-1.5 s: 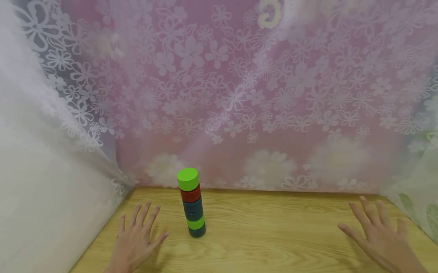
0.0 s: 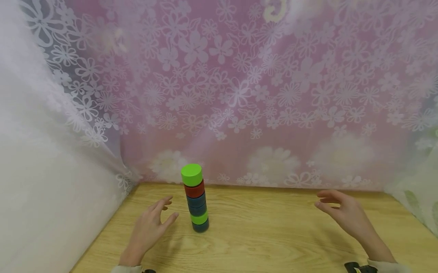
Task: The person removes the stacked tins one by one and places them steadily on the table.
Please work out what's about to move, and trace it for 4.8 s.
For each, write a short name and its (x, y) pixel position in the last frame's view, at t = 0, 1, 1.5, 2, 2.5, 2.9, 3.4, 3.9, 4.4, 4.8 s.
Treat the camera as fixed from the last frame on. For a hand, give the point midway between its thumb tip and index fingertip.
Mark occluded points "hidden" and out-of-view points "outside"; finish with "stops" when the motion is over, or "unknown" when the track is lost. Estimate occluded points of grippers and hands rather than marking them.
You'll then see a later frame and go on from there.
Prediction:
left hand: (181, 205) (188, 193) (196, 190) (198, 187) stops
right hand: (318, 198) (300, 193) (298, 193) (292, 191) (282, 187) (264, 181) (241, 178) (222, 178) (208, 173) (204, 171)

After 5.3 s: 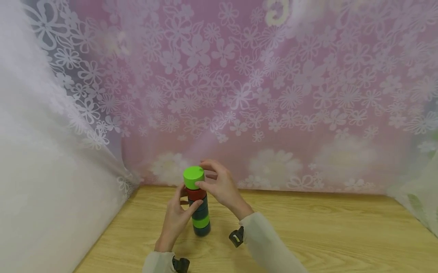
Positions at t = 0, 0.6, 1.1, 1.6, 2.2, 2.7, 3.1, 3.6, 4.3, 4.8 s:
green round tin: (194, 177) (193, 178) (198, 176) (210, 178) (219, 180) (227, 186) (233, 190) (239, 196) (244, 205) (245, 211)
right hand: (202, 174) (197, 176) (201, 178) (212, 181) (222, 184) (231, 190) (237, 194) (242, 199) (249, 209) (250, 214)

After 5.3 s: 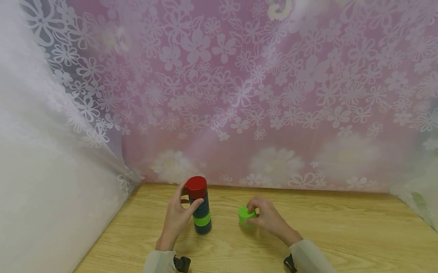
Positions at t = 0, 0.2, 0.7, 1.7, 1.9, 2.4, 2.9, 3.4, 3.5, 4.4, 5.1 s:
right hand: (251, 218) (251, 221) (253, 226) (245, 205) (242, 201) (233, 192) (224, 187) (217, 182) (216, 182) (206, 181) (200, 184)

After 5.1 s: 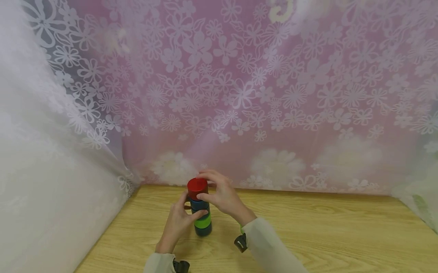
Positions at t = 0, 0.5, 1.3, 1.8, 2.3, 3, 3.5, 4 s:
red round tin: (198, 189) (199, 188) (207, 189) (217, 190) (224, 194) (235, 197) (245, 200) (253, 203)
right hand: (201, 186) (203, 191) (212, 192) (221, 194) (228, 197) (240, 202) (250, 204) (258, 208)

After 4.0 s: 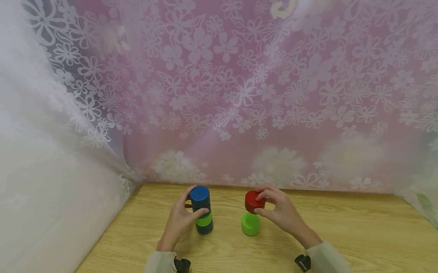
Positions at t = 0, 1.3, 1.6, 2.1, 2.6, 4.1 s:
red round tin: (255, 202) (269, 215) (270, 219) (270, 225) stops
right hand: (259, 206) (274, 219) (275, 223) (275, 230) (272, 228) (225, 192)

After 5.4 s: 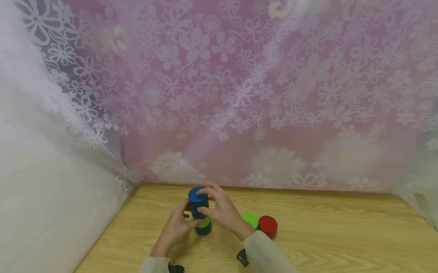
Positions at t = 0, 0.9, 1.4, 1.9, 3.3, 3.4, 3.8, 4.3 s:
blue round tin: (198, 198) (204, 196) (211, 196) (220, 197) (244, 201) (245, 201) (251, 202) (258, 204)
right hand: (202, 201) (208, 200) (215, 200) (224, 202) (248, 206) (249, 206) (255, 207) (261, 209)

